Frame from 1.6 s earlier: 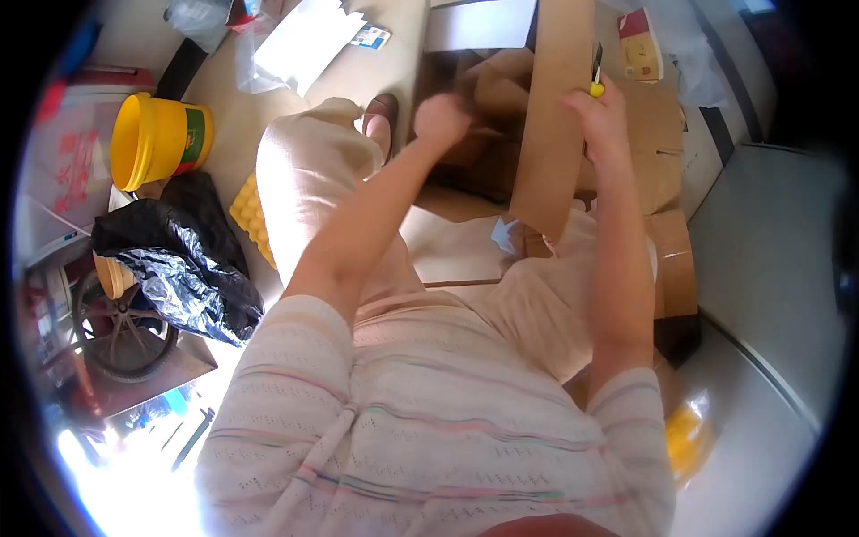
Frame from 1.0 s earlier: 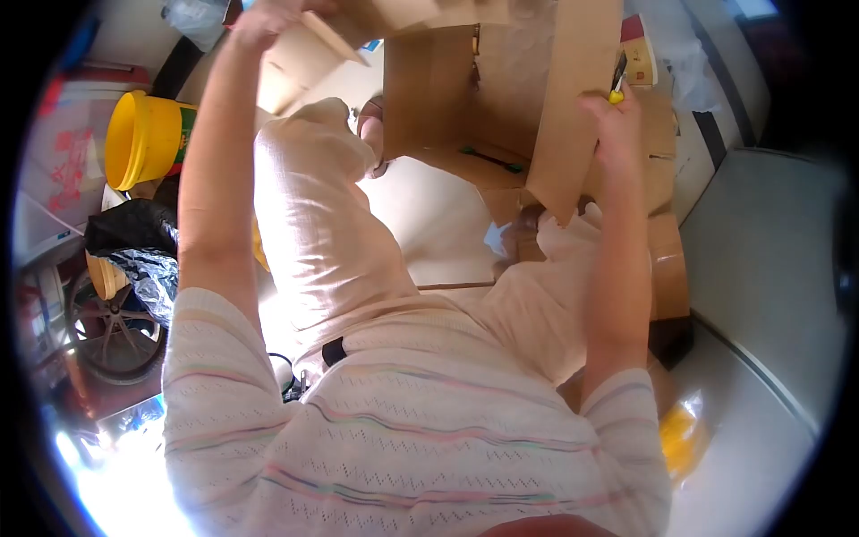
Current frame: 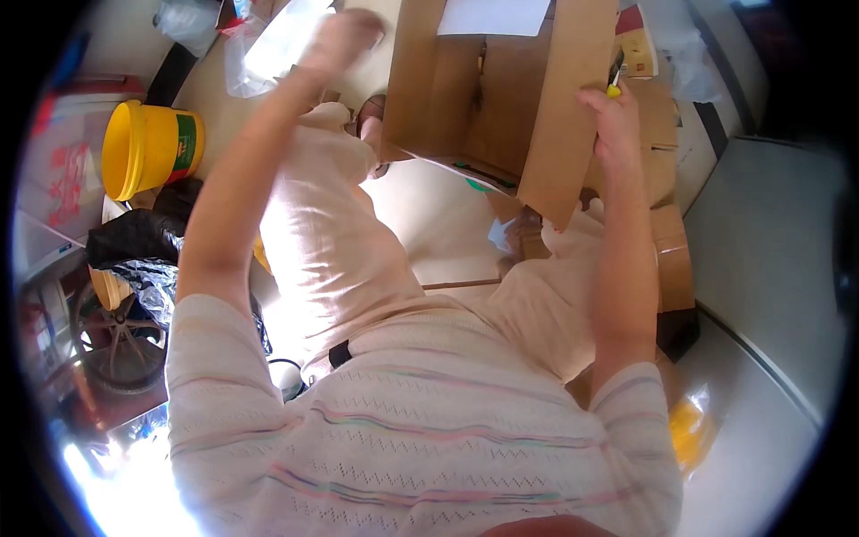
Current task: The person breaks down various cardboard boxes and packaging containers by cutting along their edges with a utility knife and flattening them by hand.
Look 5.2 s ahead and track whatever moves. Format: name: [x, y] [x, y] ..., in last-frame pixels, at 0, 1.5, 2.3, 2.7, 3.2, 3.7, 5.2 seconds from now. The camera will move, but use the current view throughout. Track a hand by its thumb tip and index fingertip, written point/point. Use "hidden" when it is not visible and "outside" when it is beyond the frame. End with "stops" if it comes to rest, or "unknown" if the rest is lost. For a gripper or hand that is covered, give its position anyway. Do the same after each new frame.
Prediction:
green printed cardboard box with handle: [497, 94] [484, 157] [487, 154] [478, 156] [461, 144] [466, 147] [490, 107]
yellow utility knife: [613, 86] [621, 99] [622, 96] [598, 98] [585, 109] [589, 114] [579, 88]
dimpled cardboard sheet: hidden hidden hidden hidden hidden [477, 104] [295, 32]
left hand: [372, 41]/[373, 31] [468, 209]/[465, 199] [500, 231]/[488, 225] [466, 108]/[472, 85] [447, 65]/[445, 57] [464, 62]/[456, 48] [305, 28]/[307, 16]
right hand: [579, 91]/[585, 74] [585, 108]/[583, 97] [588, 102]/[588, 96] [566, 113]/[566, 97] [556, 129]/[549, 103] [559, 131]/[551, 105] [551, 97]/[553, 82]

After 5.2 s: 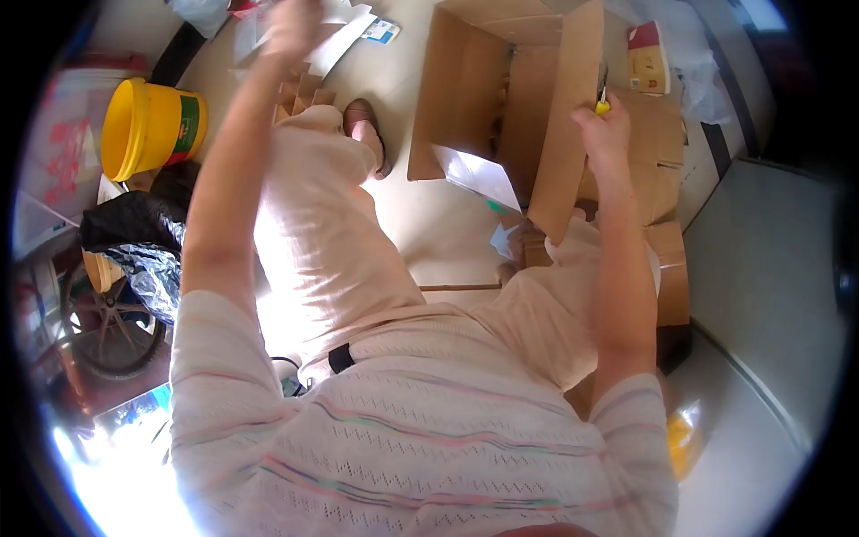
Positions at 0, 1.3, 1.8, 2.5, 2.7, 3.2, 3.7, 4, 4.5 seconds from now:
green printed cardboard box with handle: [513, 114] [531, 96] [442, 32] outside outside [498, 109] [472, 104] [479, 126] [478, 135]
yellow utility knife: [603, 103] [620, 142] [633, 150] [629, 157] [629, 160] [644, 163] [592, 176] [583, 181] [576, 206]
dimpled cardboard sheet: [319, 16] [316, 66] stops
left hand: [328, 14]/[330, 1] [493, 105]/[483, 117] [349, 55]/[371, 37] outside outside [440, 61]/[447, 65] [423, 15]/[443, 25] [448, 42]/[458, 54] [433, 63]/[444, 66]
right hand: [575, 110]/[578, 95] [646, 93]/[634, 94] [659, 100]/[647, 101] [663, 102]/[648, 108] [665, 106]/[649, 110] [671, 116]/[659, 116] [570, 137]/[571, 122] [556, 145]/[558, 133] [550, 165]/[550, 165]

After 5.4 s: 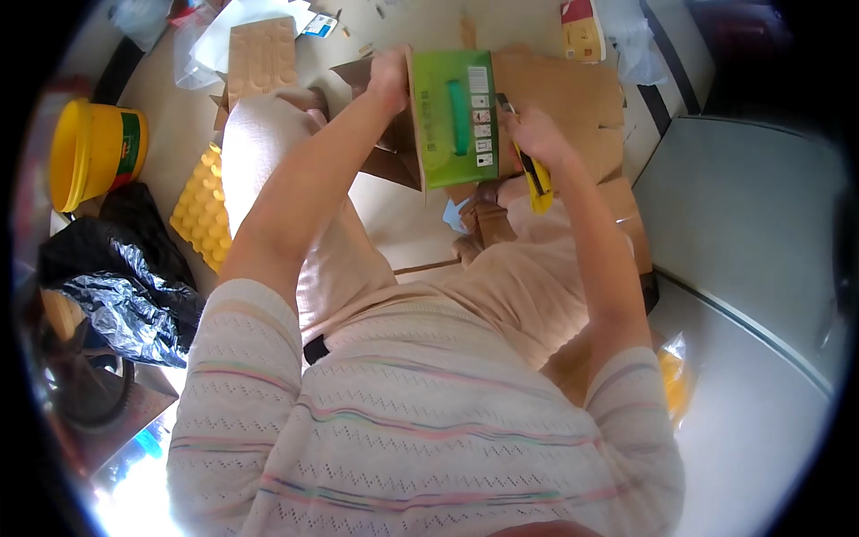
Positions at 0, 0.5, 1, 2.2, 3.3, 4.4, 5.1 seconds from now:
green printed cardboard box with handle: [440, 118] [449, 136] [458, 126] [426, 77] [425, 109] [415, 114] [447, 63]
yellow utility knife: [529, 164] [537, 191] [511, 270] [477, 229] [489, 114] [492, 229] [565, 196]
left hand: [412, 50]/[415, 52] [440, 66]/[443, 72] [470, 60]/[474, 73] [483, 136]/[483, 124] [400, 33]/[395, 30] [378, 6]/[377, 3] outside
right hand: [508, 114]/[513, 142] [517, 141]/[522, 158] [498, 215]/[497, 224] [470, 180]/[463, 191] [460, 65]/[468, 66] [471, 192]/[477, 187] [578, 153]/[561, 162]

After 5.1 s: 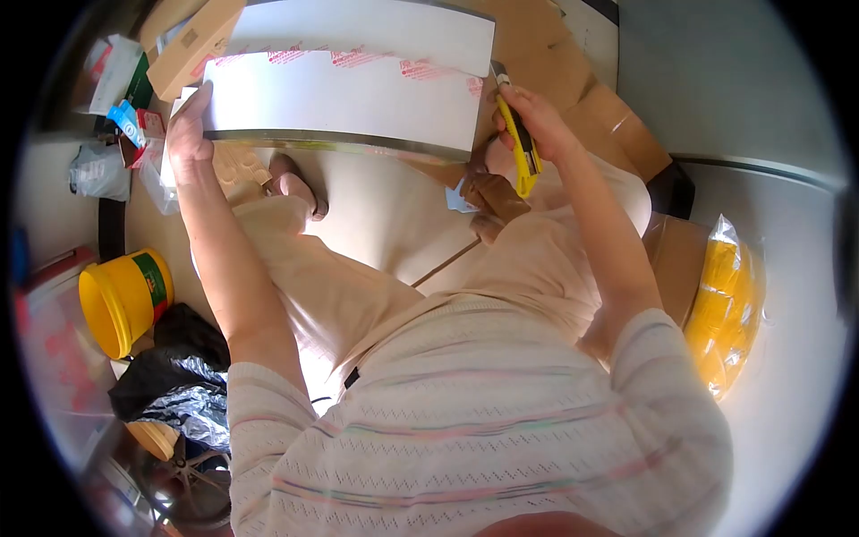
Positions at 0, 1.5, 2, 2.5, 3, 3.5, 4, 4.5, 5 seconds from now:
green printed cardboard box with handle: [346, 81] [407, 179] [388, 167] [401, 133] [402, 138] [386, 153] [374, 164] [427, 120] [466, 110]
yellow utility knife: [517, 134] [520, 159] [510, 103] [498, 94] [515, 98] [501, 99] [512, 74] [589, 21] [631, 19]
left hand: [205, 84]/[210, 78] [331, 110]/[340, 104] [280, 111]/[299, 99] [374, 102]/[370, 87] [320, 135]/[322, 107] [291, 78]/[286, 61] [286, 73]/[271, 61] [444, 217]/[452, 193] [455, 231]/[462, 212]
right hand: [503, 87]/[494, 104] [489, 167]/[506, 124] [481, 100]/[474, 67] [464, 75]/[465, 55] [476, 65]/[474, 49] [459, 92]/[450, 61] [472, 60]/[463, 32] [552, 29]/[561, 8] [590, 21]/[602, 3]

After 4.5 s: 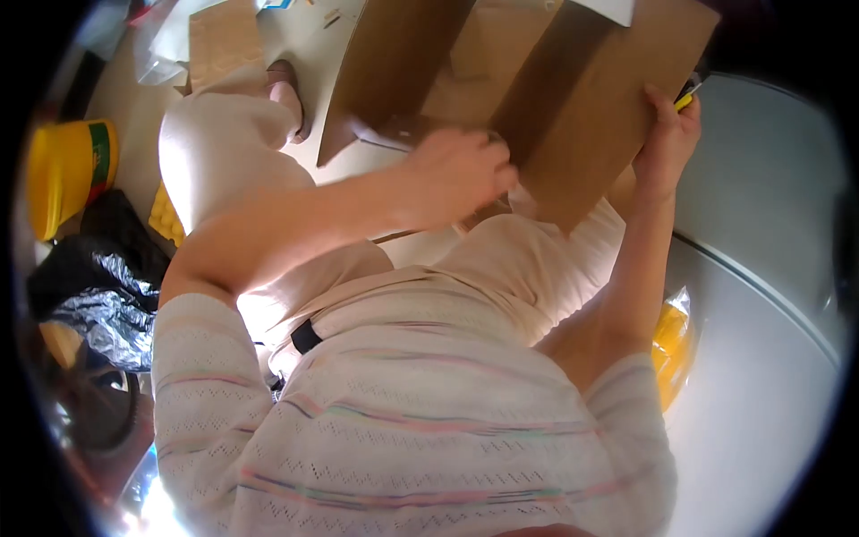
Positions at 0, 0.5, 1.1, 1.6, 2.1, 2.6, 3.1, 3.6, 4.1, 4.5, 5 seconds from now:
green printed cardboard box with handle: [503, 94] [547, 106] [542, 108] [476, 112] [437, 64] [406, 65] [409, 66] [413, 69] [424, 69] [440, 73] [411, 38]
yellow utility knife: [685, 99] [718, 120] [696, 76] [608, 52] [609, 97] [482, 86] [478, 85] [475, 72] [477, 73] [485, 91] [554, 126]
left hand: [472, 192]/[492, 173] [473, 210]/[488, 194] [424, 198]/[466, 174] [441, 105]/[449, 92] outside outside outside [418, 7]/outside [422, 9]/[416, 3] [438, 28]/[426, 23] outside
right hand: [654, 86]/[666, 74] [688, 101]/[701, 93] [668, 60]/[672, 45] [623, 3]/[618, 8] [569, 59]/[567, 45] [467, 93]/[478, 71] [468, 91]/[479, 73] [479, 83]/[486, 73] [477, 83]/[483, 67] [497, 105]/[497, 95] [561, 136]/[563, 128]

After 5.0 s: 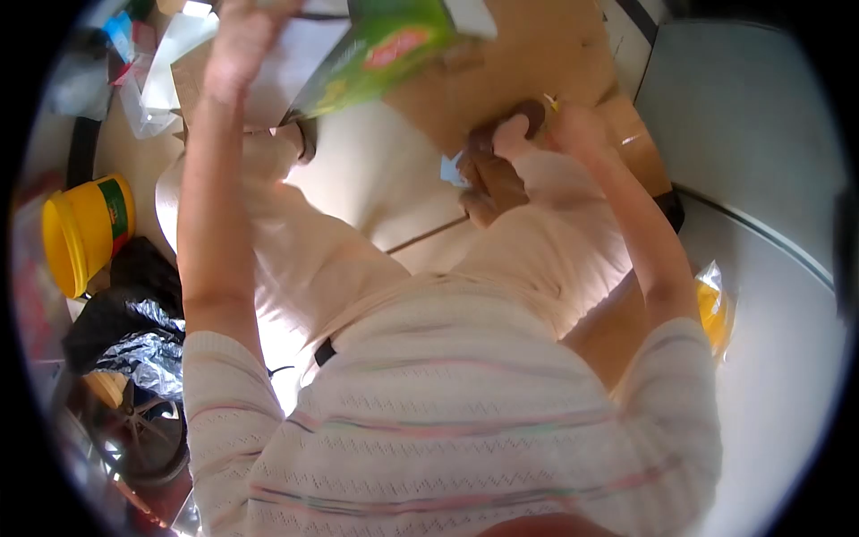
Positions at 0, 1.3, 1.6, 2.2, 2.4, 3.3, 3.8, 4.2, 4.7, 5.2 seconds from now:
green printed cardboard box with handle: [369, 51] [382, 63] [326, 49] [358, 72] [355, 76] [422, 73] [412, 90] [417, 46] [393, 90] [424, 94]
yellow utility knife: [553, 105] [458, 69] [445, 52] [398, 1] outside [682, 43] [667, 46] [411, 87] [367, 76] [447, 81]
left hand: outside [368, 11]/[356, 0] outside outside [365, 4]/[358, 0] outside outside outside outside [426, 20]/outside
right hand: [562, 115]/[563, 106] [467, 81]/[466, 65] [568, 116]/[570, 106] [373, 23]/outside [396, 14]/outside [653, 8]/outside [645, 32]/[660, 26] [427, 91]/[407, 81] [379, 81]/[363, 60] [433, 73]/[423, 64]

